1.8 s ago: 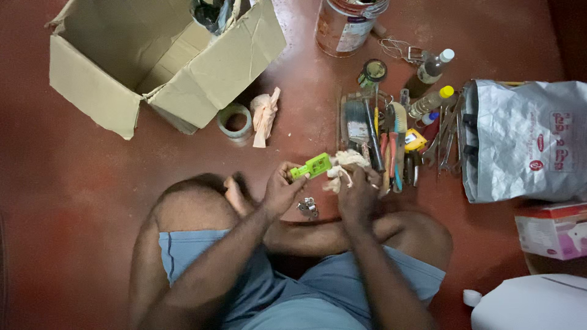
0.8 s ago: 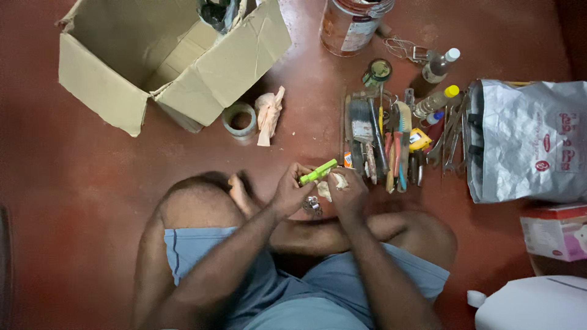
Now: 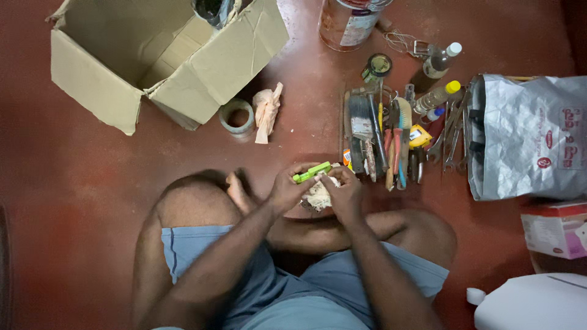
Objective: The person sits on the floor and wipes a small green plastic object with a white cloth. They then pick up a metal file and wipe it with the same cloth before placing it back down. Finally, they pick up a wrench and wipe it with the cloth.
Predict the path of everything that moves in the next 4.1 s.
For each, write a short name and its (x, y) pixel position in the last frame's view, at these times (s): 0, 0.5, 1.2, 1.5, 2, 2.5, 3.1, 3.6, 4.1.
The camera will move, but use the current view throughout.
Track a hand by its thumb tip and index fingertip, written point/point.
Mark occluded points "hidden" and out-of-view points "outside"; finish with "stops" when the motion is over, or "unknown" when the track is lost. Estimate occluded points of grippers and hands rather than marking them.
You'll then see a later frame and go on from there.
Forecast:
small green plastic spirit level: (312, 172) (312, 170) (324, 174) (318, 179) (315, 185) (312, 175) (313, 175) stops
left hand: (315, 181)/(319, 166) (316, 178)/(319, 167) (315, 178)/(320, 170) (315, 179)/(316, 173) (311, 181)/(309, 180) (308, 170)/(306, 169) stops
right hand: (322, 176)/(327, 175) (326, 177)/(338, 168) (326, 180)/(328, 165) (321, 183)/(322, 173) (320, 187)/(319, 174) (320, 180)/(320, 178) (322, 181)/(322, 175) (310, 183)/(316, 161) (311, 184)/(319, 165)

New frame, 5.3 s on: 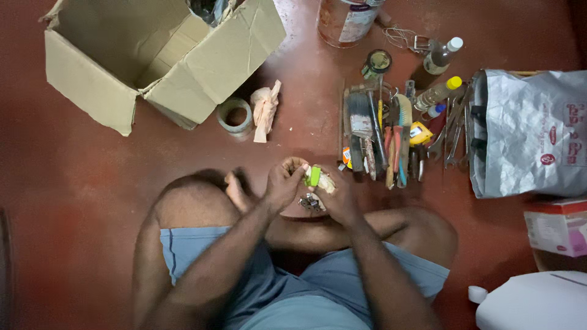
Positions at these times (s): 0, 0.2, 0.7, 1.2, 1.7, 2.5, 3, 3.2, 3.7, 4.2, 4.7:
small green plastic spirit level: (314, 177) (327, 169) (325, 168) (318, 173) (321, 172) (320, 178) (316, 180) (314, 180) (315, 182) (317, 174) (304, 171)
left hand: (306, 167)/(309, 168) (313, 172)/(314, 170) (322, 180)/(320, 168) (314, 173)/(314, 166) (319, 174)/(315, 169) (315, 174)/(319, 168) (316, 172)/(317, 172) (314, 170)/(314, 172) (315, 172)/(314, 174) (320, 177)/(320, 167) (299, 162)/(308, 160)
right hand: (311, 187)/(317, 168) (320, 179)/(328, 163) (321, 180)/(330, 161) (325, 180)/(327, 172) (326, 179)/(329, 173) (330, 177)/(331, 170) (328, 179)/(327, 174) (328, 180)/(327, 174) (328, 179)/(332, 178) (326, 179)/(327, 174) (338, 175)/(338, 164)

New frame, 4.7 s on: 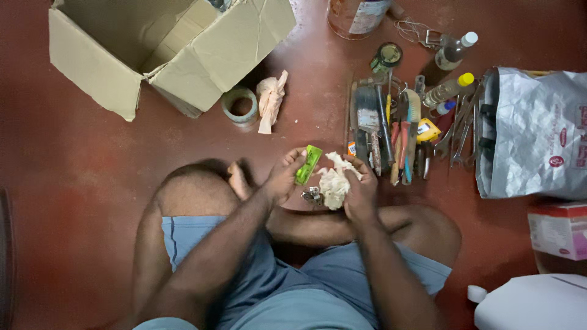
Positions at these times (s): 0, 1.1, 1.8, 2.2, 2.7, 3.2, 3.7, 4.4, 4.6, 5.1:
small green plastic spirit level: (308, 164) (315, 168) (323, 163) (321, 166) stops
white cloth rag: (336, 182) (325, 186) (326, 189) stops
left hand: (304, 155)/(312, 153) (316, 162)/(318, 158) (322, 169)/(320, 161) (324, 176)/(315, 157) (324, 179)/(317, 158) (326, 178)/(320, 162) (319, 169)/(320, 166) (315, 163)/(313, 164) stops
right hand: (343, 169)/(343, 158) (322, 180)/(322, 169) (324, 176)/(328, 170) (324, 175)/(326, 172) (327, 178)/(327, 170) (328, 177)/(331, 171) (328, 174)/(331, 168) stops

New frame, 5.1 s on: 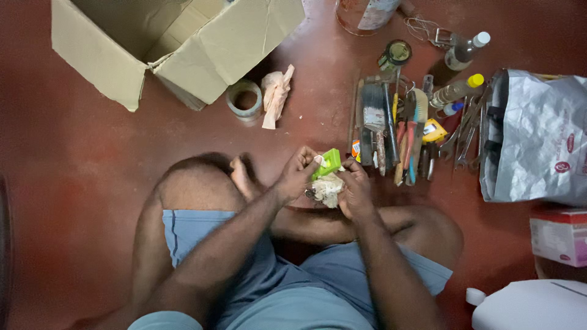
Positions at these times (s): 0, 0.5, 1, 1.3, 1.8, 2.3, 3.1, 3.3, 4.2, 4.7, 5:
white cloth rag: (327, 189) (330, 190) (327, 189) (327, 190) (327, 186) (325, 185) (327, 185) (326, 186) (334, 188) (334, 184) (331, 171)

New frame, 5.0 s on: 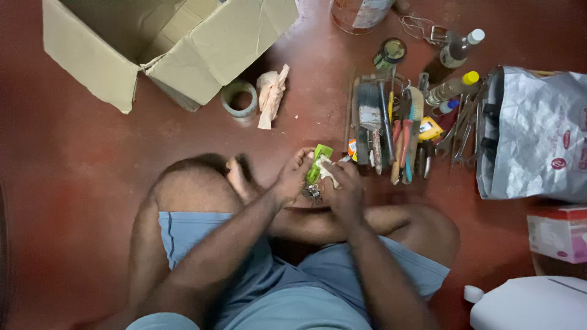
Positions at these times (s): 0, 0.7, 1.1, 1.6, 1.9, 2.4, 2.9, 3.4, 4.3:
small green plastic spirit level: (318, 162) (313, 158) (316, 163) (313, 162) (314, 162) (315, 169) (318, 166) (300, 153) (321, 171)
white cloth rag: (327, 171) (318, 181) (323, 178) (320, 184) (321, 185) (313, 180) (327, 177) (309, 190) (333, 179)
left hand: (311, 155)/(320, 153) (306, 151)/(315, 146) (314, 156)/(320, 150) (309, 154)/(316, 149) (311, 155)/(318, 149) (308, 162)/(321, 160) (314, 156)/(324, 154) (294, 144)/(305, 140) (326, 165)/(331, 147)
right hand: (327, 178)/(325, 163) (319, 188)/(315, 174) (327, 184)/(323, 167) (321, 188)/(319, 173) (325, 182)/(323, 169) (323, 185)/(317, 170) (330, 174)/(335, 153) (324, 181)/(322, 170) (338, 174)/(343, 166)

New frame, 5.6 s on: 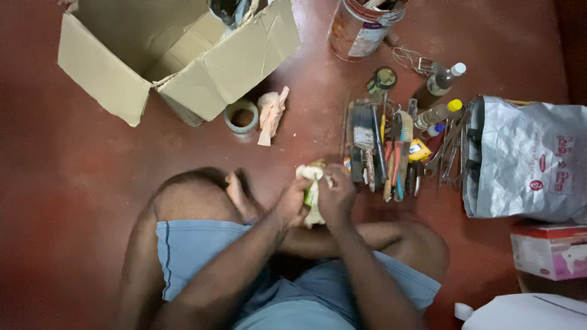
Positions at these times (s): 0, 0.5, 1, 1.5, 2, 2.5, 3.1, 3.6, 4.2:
small green plastic spirit level: (310, 192) (311, 172) (301, 173) (319, 185) (316, 186) (316, 187) (303, 173) (301, 174) (316, 172)
white cloth rag: (312, 188) (309, 196) (337, 193) (329, 164) (327, 171) (340, 183) (333, 196) (336, 189) (313, 181)
left hand: (312, 176)/(320, 165) (306, 169)/(316, 159) (299, 163)/(316, 160) (315, 172)/(339, 176) (309, 173)/(330, 174) (309, 170)/(328, 166) (283, 154)/(312, 151) (282, 153)/(309, 147) (308, 173)/(323, 165)
right hand: (324, 177)/(324, 171) (317, 203)/(312, 195) (356, 177)/(359, 173) (331, 172)/(334, 150) (332, 177)/(330, 158) (355, 166)/(358, 151) (347, 182)/(351, 172) (344, 190)/(350, 174) (320, 196)/(318, 180)

